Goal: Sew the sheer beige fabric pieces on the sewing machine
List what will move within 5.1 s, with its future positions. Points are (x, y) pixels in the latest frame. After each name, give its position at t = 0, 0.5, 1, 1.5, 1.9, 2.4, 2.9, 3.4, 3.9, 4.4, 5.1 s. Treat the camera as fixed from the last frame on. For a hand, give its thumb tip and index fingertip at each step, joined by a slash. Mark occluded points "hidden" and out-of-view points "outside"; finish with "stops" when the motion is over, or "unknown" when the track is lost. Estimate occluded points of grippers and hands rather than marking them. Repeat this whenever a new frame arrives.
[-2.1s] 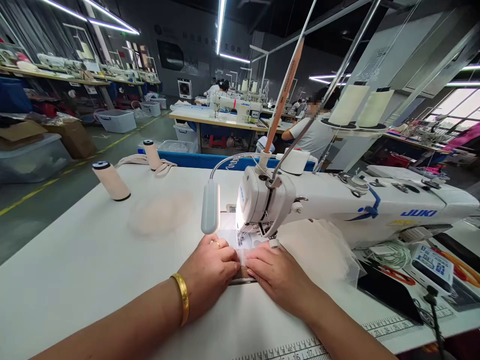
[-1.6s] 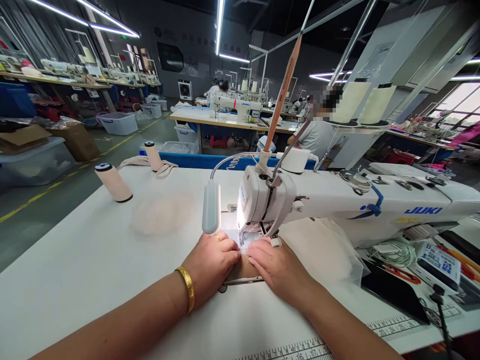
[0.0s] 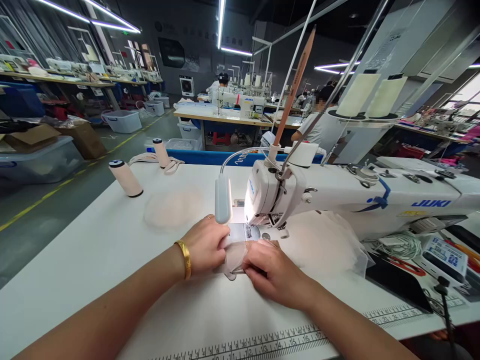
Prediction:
sheer beige fabric piece: (235, 257) (242, 257) (241, 261) (245, 261) (246, 263) (247, 270) (245, 268) (247, 266) (249, 265) (249, 261) (252, 257)
left hand: (219, 249)/(219, 247) (246, 252)/(237, 247) (245, 250)/(237, 244) (253, 250)/(247, 258) (252, 251)/(246, 262) (251, 258)/(246, 263) (256, 260)/(254, 253) (253, 252)/(255, 247) (252, 251)/(247, 256) (243, 242)/(241, 242) (245, 248)/(247, 254)
right hand: (254, 265)/(250, 274) (240, 266)/(251, 259) (252, 252)/(253, 253) (252, 250)/(251, 250) (254, 249)/(254, 253) (258, 252)/(259, 264) (259, 252)/(259, 264) (255, 249)/(257, 257) (257, 248)/(257, 255) (259, 243)/(259, 249) (263, 244)/(251, 246)

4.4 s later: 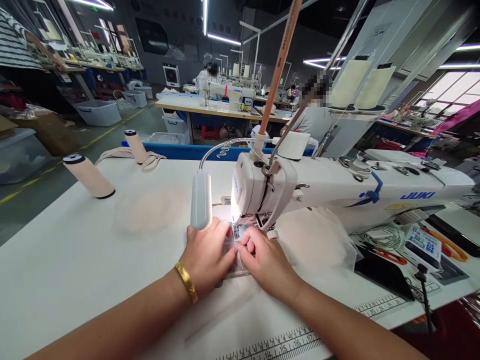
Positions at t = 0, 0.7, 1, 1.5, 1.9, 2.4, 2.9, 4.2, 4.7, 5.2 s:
sheer beige fabric piece: (237, 265) (241, 261) (238, 259) (235, 255) (237, 246) (238, 253) (237, 246) (234, 237) (235, 248) (250, 247)
left hand: (230, 245)/(228, 245) (233, 252)/(235, 258) (228, 250)/(233, 254) (233, 267)/(226, 262) (227, 253)/(233, 254) (224, 260)/(234, 272) (225, 253)/(232, 263) (228, 241)/(231, 249) (217, 239)/(218, 247) (234, 273)/(244, 272)
right hand: (247, 245)/(248, 251) (252, 246)/(239, 249) (250, 244)/(238, 244) (253, 250)/(238, 249) (249, 247)/(242, 253) (254, 261)/(245, 267) (252, 256)/(242, 262) (253, 246)/(238, 244) (251, 245)/(254, 251) (265, 244)/(257, 250)

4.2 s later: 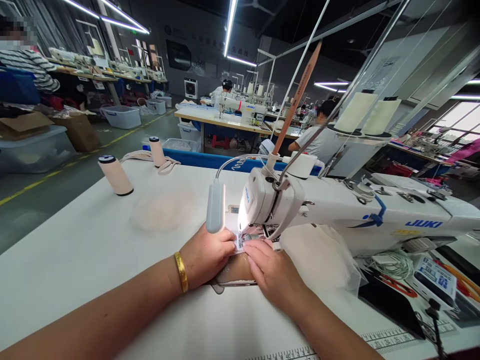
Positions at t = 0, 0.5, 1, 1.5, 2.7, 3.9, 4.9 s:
sheer beige fabric piece: (239, 245) (239, 255) (254, 256) (246, 251) (249, 246) (247, 251) (247, 244)
left hand: (233, 248)/(235, 256) (222, 245)/(223, 252) (237, 280)/(246, 280) (234, 260)/(238, 272) (234, 251)/(239, 261) (237, 263)/(244, 271) (233, 249)/(238, 256)
right hand: (257, 256)/(242, 252) (255, 254)/(257, 261) (268, 255)/(260, 260) (258, 276)/(247, 279) (249, 266)/(245, 268) (254, 260)/(250, 266) (252, 259)/(246, 265)

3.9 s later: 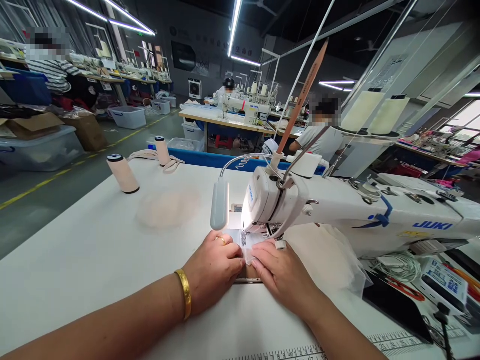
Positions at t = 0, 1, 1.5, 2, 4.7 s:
sheer beige fabric piece: (250, 249) (251, 242) (251, 239) (250, 241) (88, 279)
left hand: (240, 260)/(247, 269) (236, 247)/(241, 254) (239, 248)/(237, 252) (239, 241)/(236, 251) (135, 232)/(140, 239)
right hand: (257, 259)/(253, 265) (255, 258)/(249, 264) (257, 247)/(253, 257) (257, 251)/(253, 263) (171, 234)/(184, 245)

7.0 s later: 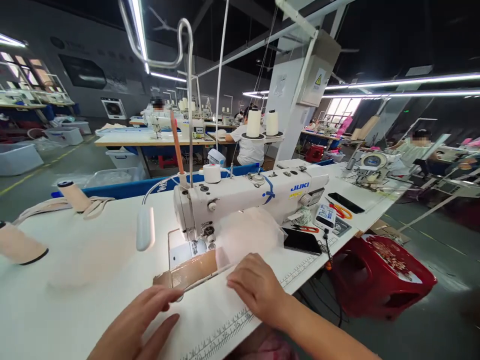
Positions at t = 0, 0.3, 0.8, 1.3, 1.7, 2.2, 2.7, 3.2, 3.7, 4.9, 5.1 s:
sheer beige fabric piece: (214, 292) (204, 311) (200, 327) (193, 309) (191, 304) (190, 307) (191, 309) (193, 306) (192, 304) (190, 311) (198, 314)
left hand: (180, 317)/(187, 291) (184, 313)/(201, 305) (184, 317)/(181, 321) (203, 278)/(192, 284) (197, 271)/(189, 287) (199, 273)/(192, 282) (198, 277)/(191, 279) (199, 273)/(199, 275) (197, 271)/(203, 272) (200, 275)/(193, 290) (201, 277)/(191, 298)
right hand: (234, 280)/(231, 283) (208, 349)/(205, 349) (212, 302)/(215, 305) (201, 282)/(204, 276) (193, 273)/(197, 271) (195, 272)/(202, 274) (201, 274)/(203, 278) (203, 273)/(205, 276) (198, 271)/(194, 270) (199, 273)/(206, 280) (204, 274)/(205, 278)

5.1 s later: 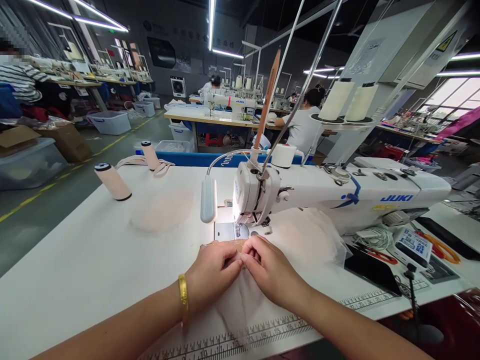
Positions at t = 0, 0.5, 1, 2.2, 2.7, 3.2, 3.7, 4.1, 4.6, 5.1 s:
sheer beige fabric piece: (239, 295) (242, 278) (244, 263) (241, 246) (240, 239) (239, 257) (242, 250) stops
left hand: (244, 260)/(233, 276) (233, 252)/(237, 263) (237, 249)/(240, 254) (227, 247)/(233, 252) (235, 241)/(236, 249) (233, 260)/(237, 272) (233, 247)/(237, 256) (232, 247)/(236, 257) (231, 251)/(239, 262) (231, 252)/(237, 263)
right hand: (246, 257)/(248, 262) (247, 244)/(247, 248) (252, 244)/(241, 245) (252, 246)/(246, 251) (252, 238)/(247, 243) (245, 272)/(252, 274) (247, 262)/(252, 264) (248, 258)/(246, 259) stops

